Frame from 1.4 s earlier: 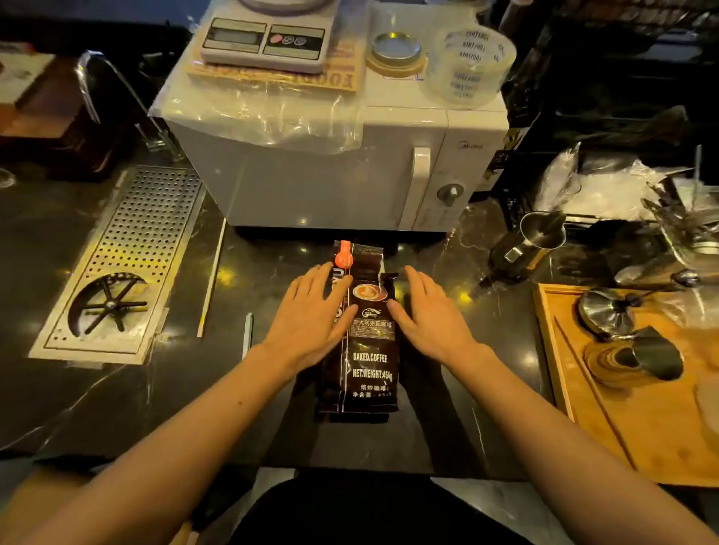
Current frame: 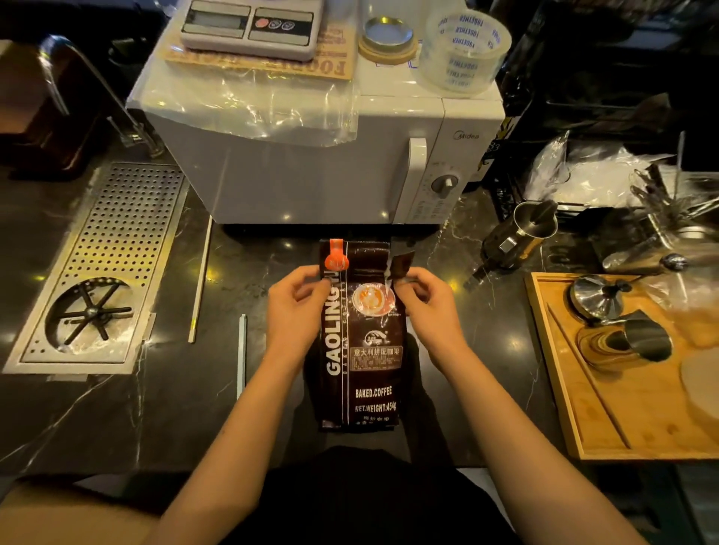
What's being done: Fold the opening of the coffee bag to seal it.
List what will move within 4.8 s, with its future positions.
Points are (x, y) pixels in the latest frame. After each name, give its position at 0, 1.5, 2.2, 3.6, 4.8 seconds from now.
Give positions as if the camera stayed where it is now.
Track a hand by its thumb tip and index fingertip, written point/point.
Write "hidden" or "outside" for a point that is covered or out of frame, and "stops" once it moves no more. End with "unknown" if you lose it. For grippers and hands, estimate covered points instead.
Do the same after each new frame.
dark brown coffee bag: (359, 335) (375, 356) (376, 365) (373, 362) (376, 358)
left hand: (329, 282)/(334, 269) (336, 311)/(338, 305) (375, 317)/(378, 313) (355, 307)/(356, 305) (353, 301)/(360, 298)
right hand: (399, 281)/(388, 276) (424, 294)/(405, 289) (402, 311)/(399, 316) (394, 303)/(396, 304) (411, 324)/(404, 300)

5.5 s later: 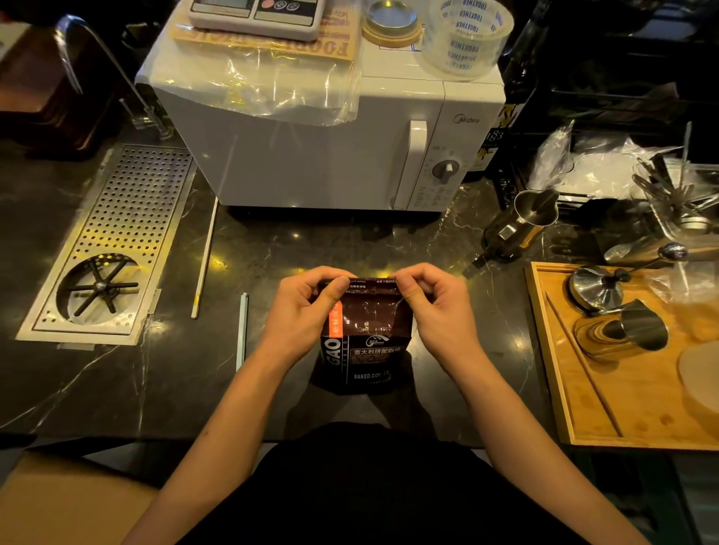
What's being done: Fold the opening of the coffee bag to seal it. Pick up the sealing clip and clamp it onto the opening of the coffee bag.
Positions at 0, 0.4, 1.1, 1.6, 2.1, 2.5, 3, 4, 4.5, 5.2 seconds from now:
dark brown coffee bag: (366, 335) (365, 334) (362, 331) (364, 333) (364, 333) (364, 334) (363, 339) (258, 392) (253, 387) (294, 346)
light blue sealing clip: (242, 333) (242, 333) (242, 333) (242, 333) (242, 333) (242, 333) (242, 333) (242, 333) (232, 322) (353, 278)
left hand: (346, 280)/(358, 278) (344, 283)/(353, 284) (334, 273)/(355, 278) (336, 284)/(348, 278) (335, 287)/(347, 287) (336, 294)/(344, 286) (335, 304)/(341, 292) (210, 390)/(203, 369) (210, 383)/(200, 358) (259, 321)/(256, 301)
right hand: (396, 274)/(389, 279) (397, 273)/(390, 278) (383, 273)/(377, 277) (397, 276)/(396, 282) (406, 284)/(397, 289) (406, 287)/(397, 281) (395, 309)/(393, 302) (258, 336)/(247, 320) (275, 337)/(269, 333) (363, 269)/(360, 227)

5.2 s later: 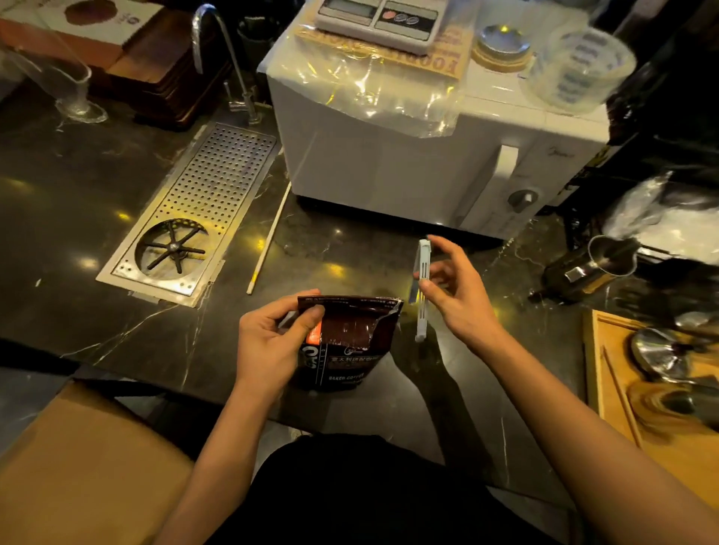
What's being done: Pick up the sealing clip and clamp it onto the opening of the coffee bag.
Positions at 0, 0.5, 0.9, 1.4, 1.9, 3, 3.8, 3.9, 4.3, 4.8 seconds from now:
dark brown coffee bag: (346, 342) (377, 314) (370, 314) (371, 313) (410, 327) stops
light blue sealing clip: (422, 289) (476, 298) (460, 312) (465, 299) (433, 286) (421, 288) (408, 288) stops
left hand: (318, 310)/(320, 290) (356, 279)/(361, 264) (343, 283)/(348, 272) (345, 281)/(350, 269) (392, 285)/(398, 273) (388, 285)/(392, 275) (395, 288)/(396, 277) (395, 288)/(395, 277) (392, 285)/(399, 273) (384, 280)/(367, 263)
right hand: (422, 282)/(429, 240) (499, 280)/(503, 256) (493, 300)/(493, 289) (515, 296)/(513, 279) (481, 301)/(479, 283) (465, 300)/(467, 282) (451, 302)/(453, 290) (450, 297)/(453, 288) (444, 295)/(440, 283) (436, 293)/(442, 279)

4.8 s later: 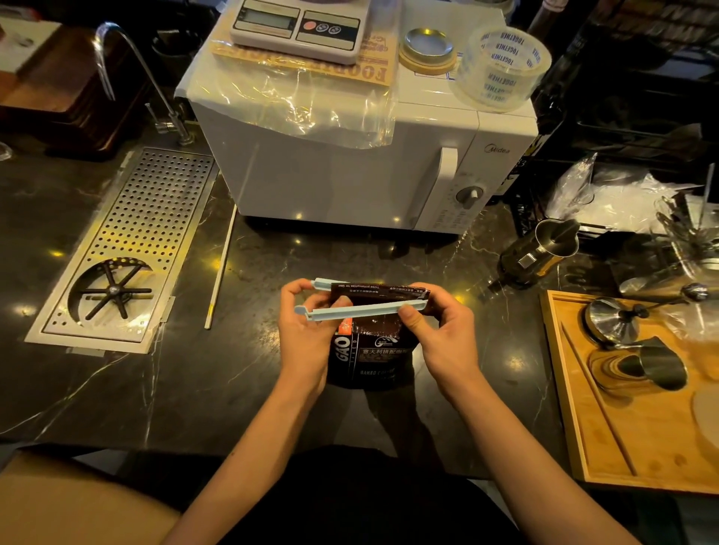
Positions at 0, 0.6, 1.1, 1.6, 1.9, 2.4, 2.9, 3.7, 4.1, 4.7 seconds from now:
dark brown coffee bag: (374, 337) (374, 338) (375, 339) (373, 342) (372, 344) (373, 343) (372, 344) (365, 349) stops
light blue sealing clip: (365, 306) (365, 306) (365, 308) (363, 307) (362, 308) (365, 306) (364, 309) (357, 313) (356, 312) (351, 311)
left hand: (346, 298)/(326, 283) (329, 305)/(326, 278) (331, 320)/(325, 283) (323, 316)/(321, 298) (322, 316)/(319, 302) (333, 314)/(334, 304) (343, 318)/(339, 302) (356, 316)/(356, 307) (358, 318)/(357, 305) (323, 325)/(322, 305)
right hand: (399, 304)/(403, 288) (400, 306)/(403, 289) (399, 307)/(402, 292) (396, 310)/(399, 294) (396, 310)/(398, 295) (396, 309)/(396, 294) (395, 311)/(396, 295) (360, 313)/(357, 297) (364, 313)/(364, 305) (368, 315)/(365, 302)

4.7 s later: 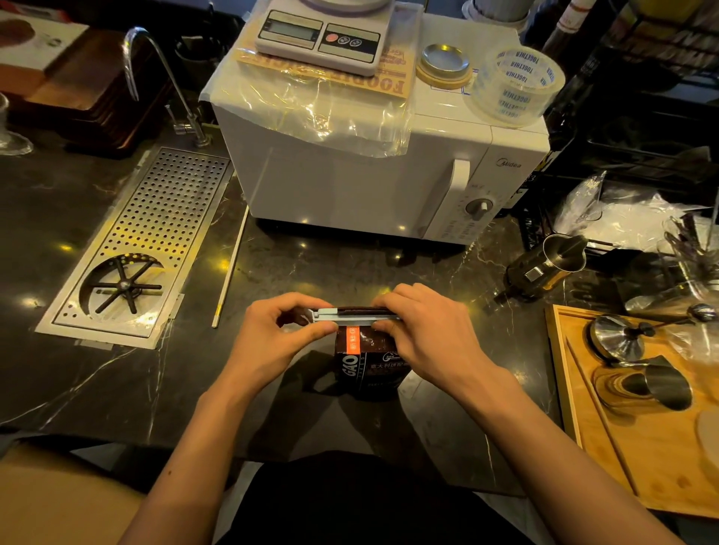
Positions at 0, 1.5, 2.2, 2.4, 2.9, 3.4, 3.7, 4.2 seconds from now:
light blue sealing clip: (359, 316) (372, 317) (380, 317) (378, 315) (381, 322) (382, 327) (382, 324) (376, 312)
left hand: (331, 328)/(331, 309) (363, 323)/(364, 306) (373, 312)/(374, 303) (374, 310)/(374, 303) (372, 316)/(367, 308) (361, 312)/(362, 307) (360, 309)/(361, 301) (356, 321)/(354, 291)
right hand: (376, 320)/(373, 308) (397, 323)/(391, 308) (397, 310)/(393, 304) (389, 308)/(385, 305) (394, 311)/(406, 312) (414, 314)/(410, 309) (417, 309)/(422, 308) (408, 331)/(415, 292)

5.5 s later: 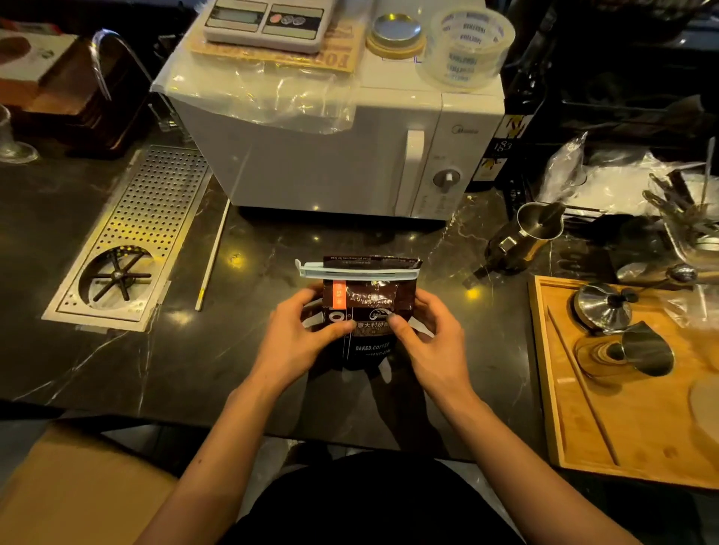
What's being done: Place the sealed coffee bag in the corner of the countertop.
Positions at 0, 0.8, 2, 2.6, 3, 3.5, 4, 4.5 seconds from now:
dark brown coffee bag: (368, 311) (501, 428) hidden hidden hidden hidden hidden hidden
light blue sealing clip: (358, 271) (530, 387) hidden hidden hidden hidden hidden hidden
left hand: (355, 325)/(341, 288) (462, 435)/(500, 376) unknown
right hand: (394, 318)/(403, 289) (523, 484)/(591, 481) unknown

